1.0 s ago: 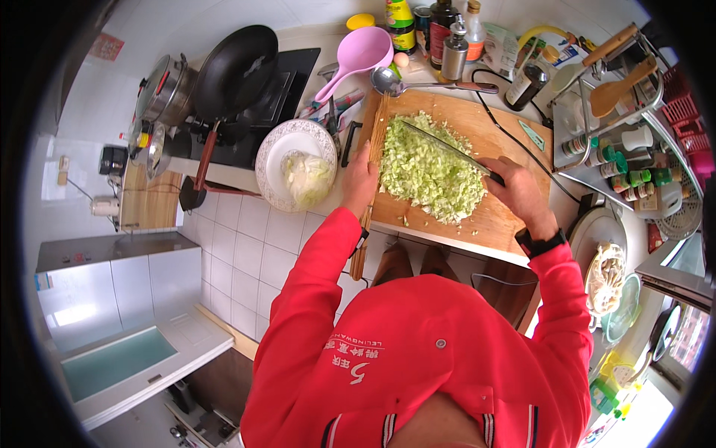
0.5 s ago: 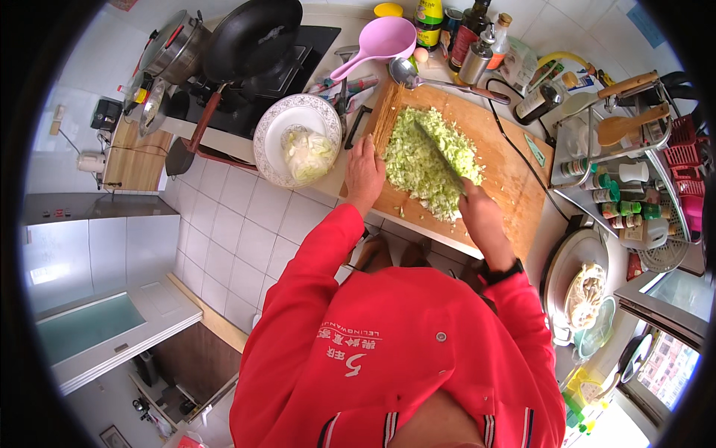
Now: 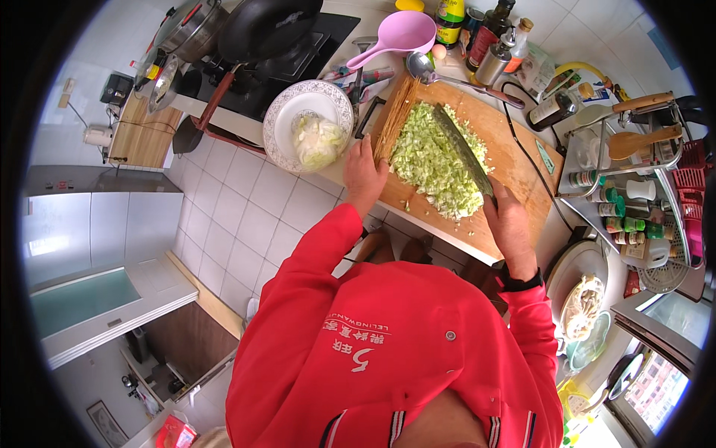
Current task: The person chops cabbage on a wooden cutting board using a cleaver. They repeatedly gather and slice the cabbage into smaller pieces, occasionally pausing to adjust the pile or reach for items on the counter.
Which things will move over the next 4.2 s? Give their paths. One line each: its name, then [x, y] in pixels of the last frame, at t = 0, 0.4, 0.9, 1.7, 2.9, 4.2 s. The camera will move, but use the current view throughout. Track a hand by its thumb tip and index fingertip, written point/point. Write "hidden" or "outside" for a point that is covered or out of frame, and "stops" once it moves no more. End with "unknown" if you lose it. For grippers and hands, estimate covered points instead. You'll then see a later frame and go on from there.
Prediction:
steel cleaver: [464, 152] [453, 169] [441, 156] [465, 158] [475, 152] [440, 153]
right hand: [486, 198]/[487, 180] [480, 208]/[478, 190] [465, 197]/[467, 180] [481, 200]/[486, 186] [487, 194]/[491, 180] [457, 198]/[458, 184]

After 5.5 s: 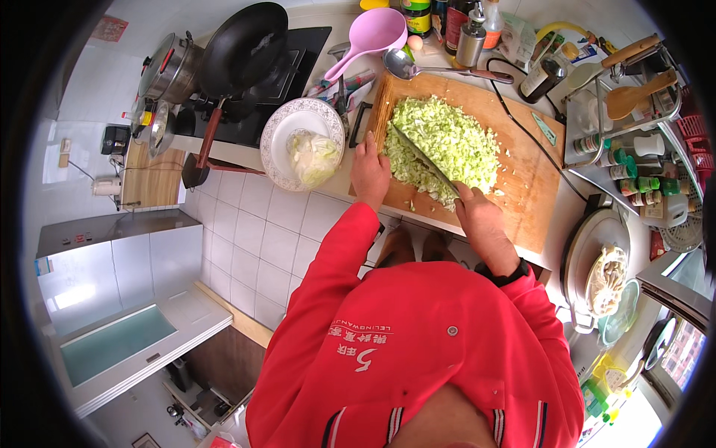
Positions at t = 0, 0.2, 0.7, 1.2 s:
steel cleaver: [425, 159] [436, 156] [451, 147] [471, 145]
right hand: [458, 201]/[457, 185] [465, 198]/[463, 183] [475, 193]/[475, 177] [489, 188]/[491, 176]

